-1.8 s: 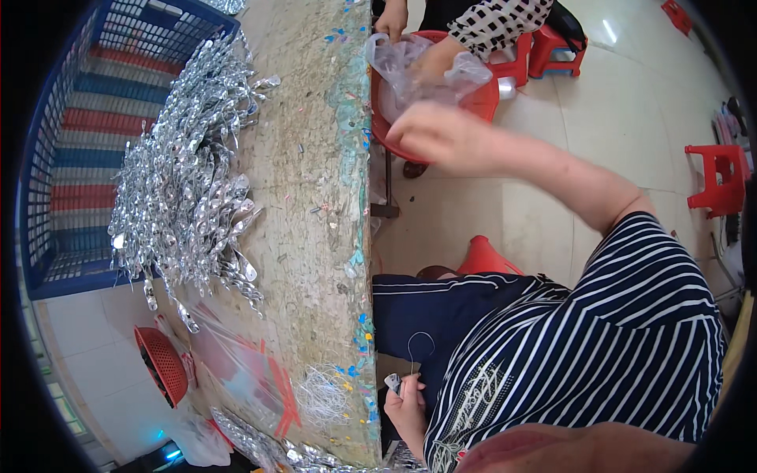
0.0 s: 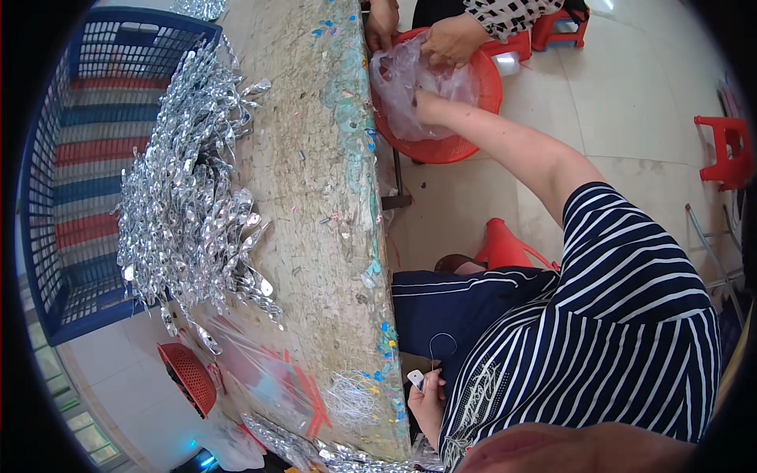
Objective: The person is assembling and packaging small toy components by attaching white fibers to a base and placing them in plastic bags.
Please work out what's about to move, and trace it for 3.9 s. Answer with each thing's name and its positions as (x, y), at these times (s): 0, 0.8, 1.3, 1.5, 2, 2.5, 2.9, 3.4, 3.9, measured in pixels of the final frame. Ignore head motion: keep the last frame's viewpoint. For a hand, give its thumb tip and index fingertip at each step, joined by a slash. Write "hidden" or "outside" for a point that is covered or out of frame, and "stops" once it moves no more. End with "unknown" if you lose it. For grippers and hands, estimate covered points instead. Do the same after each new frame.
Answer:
bundle of white strings: hidden hidden hidden hidden (437, 76) (435, 75) (434, 72) (427, 52) (401, 25)
right hand: (428, 119)/(422, 121) (431, 81)/(433, 83) (429, 96)/(435, 91) (432, 90)/(437, 84) (436, 79)/(439, 80) (431, 83)/(438, 83) (431, 76)/(434, 77) (421, 56)/(428, 63) (403, 34)/(406, 37)

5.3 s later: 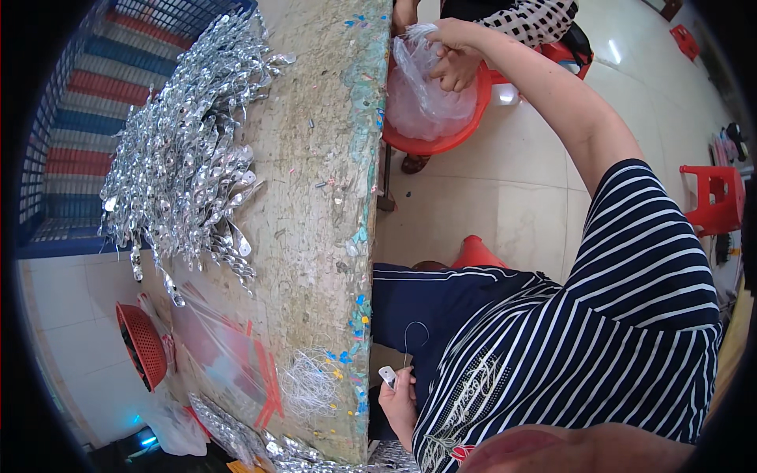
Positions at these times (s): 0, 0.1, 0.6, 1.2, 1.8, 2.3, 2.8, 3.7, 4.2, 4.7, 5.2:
bundle of white strings: (420, 33) (424, 36) (417, 28) (425, 26) (420, 21) (439, 50) (443, 50) (446, 53) (439, 52) (431, 42) (427, 34)
right hand: (420, 38)/(421, 43) (425, 40)/(426, 43) (420, 22)/(422, 31) (417, 2)/(421, 14) (426, 13)/(428, 23) (440, 63)/(446, 70) (443, 58)/(450, 61) (443, 58)/(447, 62) (438, 57)/(441, 60) (431, 48)/(431, 47) (433, 36)/(431, 38)

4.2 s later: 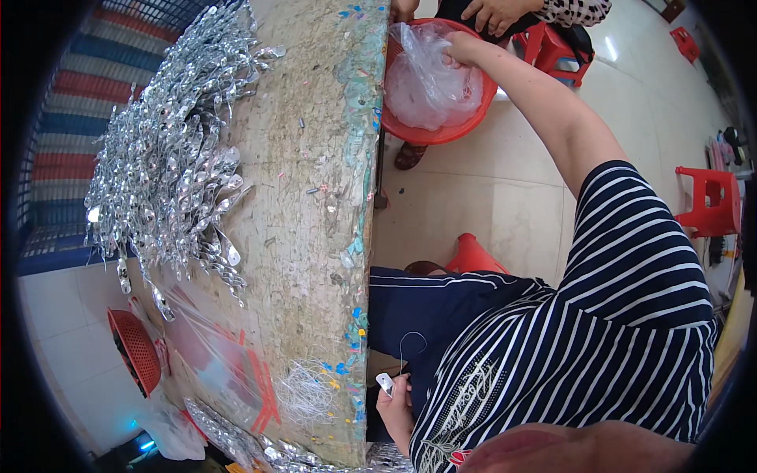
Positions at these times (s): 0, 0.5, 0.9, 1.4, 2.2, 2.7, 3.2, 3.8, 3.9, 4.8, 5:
silver twisted ornament: (384, 383) (386, 383) (385, 382) (386, 384) (388, 382) (391, 380) (401, 389) (398, 398) (398, 396) (393, 406) (377, 417)
thin silver string: (402, 346) (402, 346) (402, 345) (403, 345) (406, 341) (409, 338) (407, 354) (390, 370) (390, 369) (388, 378) (391, 400)
bundle of white strings: (440, 46) (433, 36) (429, 27) (438, 33) (449, 23) hidden hidden (250, 453) (264, 427) (295, 385) (295, 385)
left hand: (402, 379)/(405, 377) (401, 378)/(405, 377) (403, 378)/(406, 378) (403, 380)/(406, 379) (406, 377)/(409, 375) (410, 377)/(413, 378) (415, 388)/(419, 384) (410, 397)/(416, 394) (410, 396)/(416, 393) (404, 404)/(408, 400) (389, 415)/(395, 410)
right hand: (440, 51)/(442, 54) (433, 42)/(433, 41) (435, 30)/(433, 32) (444, 31)/(441, 37) outside outside unknown

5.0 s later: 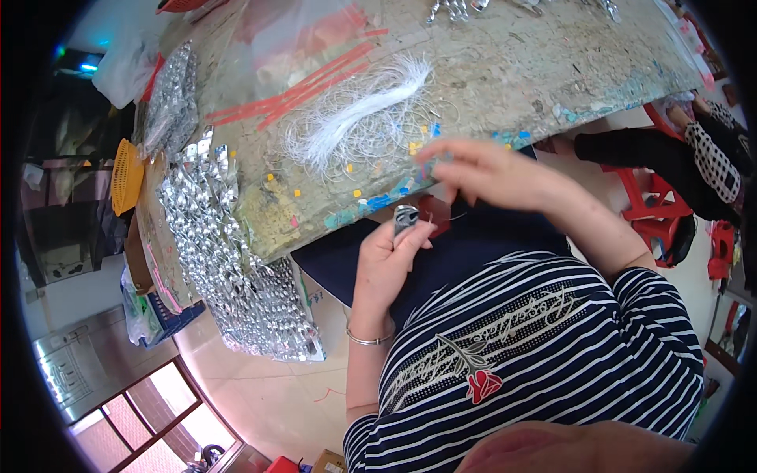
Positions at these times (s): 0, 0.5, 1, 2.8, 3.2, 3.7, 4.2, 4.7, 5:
silver twisted ornament: (405, 220) (388, 218) (382, 219) (400, 217) (400, 216) (410, 220) (421, 230) (408, 258) (410, 258)
thin silver string: (447, 220) (421, 221) (416, 191) (416, 201) (416, 203) (414, 206) hidden hidden hidden
left hand: (426, 230)/(427, 234) (411, 222)/(416, 223) (400, 224)/(404, 213) (395, 228)/(398, 211) (393, 227)/(400, 219) (411, 233)/(409, 211) (420, 246)/(419, 220) (400, 239)/(408, 234) (408, 240)/(414, 244)
right hand: (441, 164)/(422, 153) (434, 219)/(435, 225) (443, 188)/(440, 199) (433, 203)/(436, 203) (434, 207)/(435, 205) (429, 215)/(433, 215) (427, 214)/(425, 217) (407, 238)/(407, 241) (410, 242)/(409, 243)

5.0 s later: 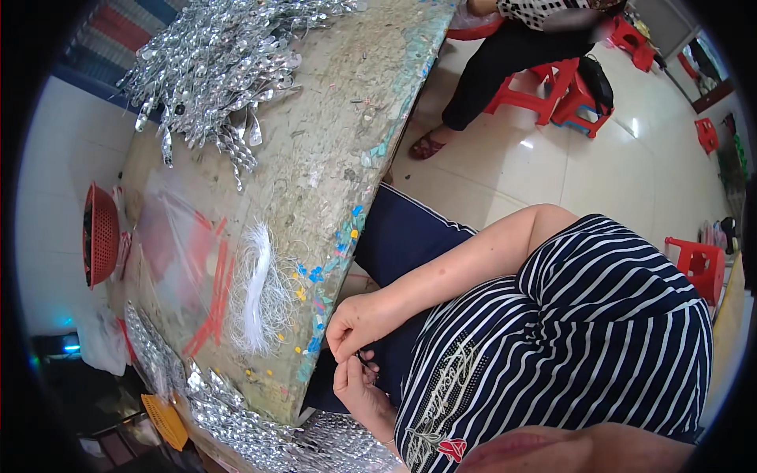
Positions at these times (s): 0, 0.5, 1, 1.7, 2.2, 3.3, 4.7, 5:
silver twisted ornament: (364, 364) (365, 379) (367, 388) (358, 414) (350, 435) (353, 430) hidden hidden
thin silver string: hidden (353, 352) (346, 339) (332, 342) (333, 351) (346, 348) hidden hidden
left hand: (352, 355)/(359, 353) (350, 365)/(352, 357) (358, 373)/(360, 369) (337, 360)/(340, 357) (336, 355)/(338, 347) (352, 350)/(355, 345) (354, 349)/(361, 353) (349, 351)/(357, 356)
right hand: (343, 363)/(348, 361) (349, 345)/(349, 341) (335, 311)/(334, 304) (324, 323)/(321, 316) (326, 349)/(328, 343) (336, 349)/(340, 343) (347, 346)/(347, 342) (338, 351)/(339, 347)

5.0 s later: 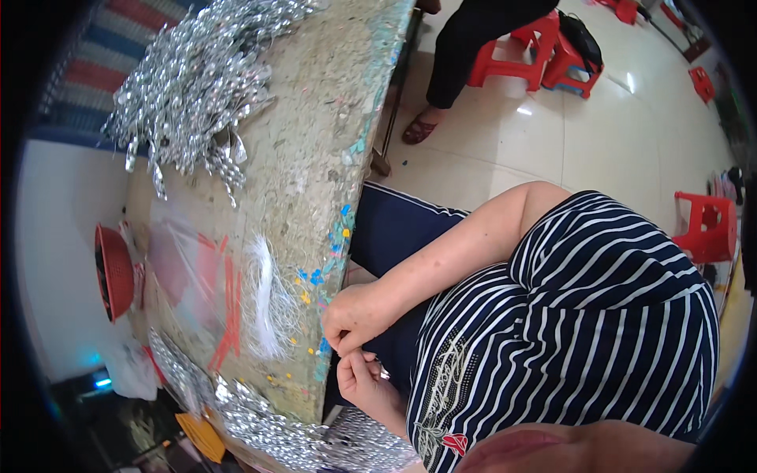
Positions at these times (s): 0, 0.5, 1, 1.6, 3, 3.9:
silver twisted ornament: hidden (379, 369) (373, 427) (374, 432) (365, 429) (368, 426)
left hand: (356, 350)/(364, 354) (351, 353)/(353, 345) (348, 362)/(345, 355) (353, 355)/(350, 350) (342, 364)/(343, 358) (350, 360)/(347, 356)
right hand: (345, 352)/(346, 347) (347, 350)/(348, 344) (332, 339)/(339, 346) (337, 342)/(338, 334) (338, 351)/(346, 347) (343, 359)/(341, 353)

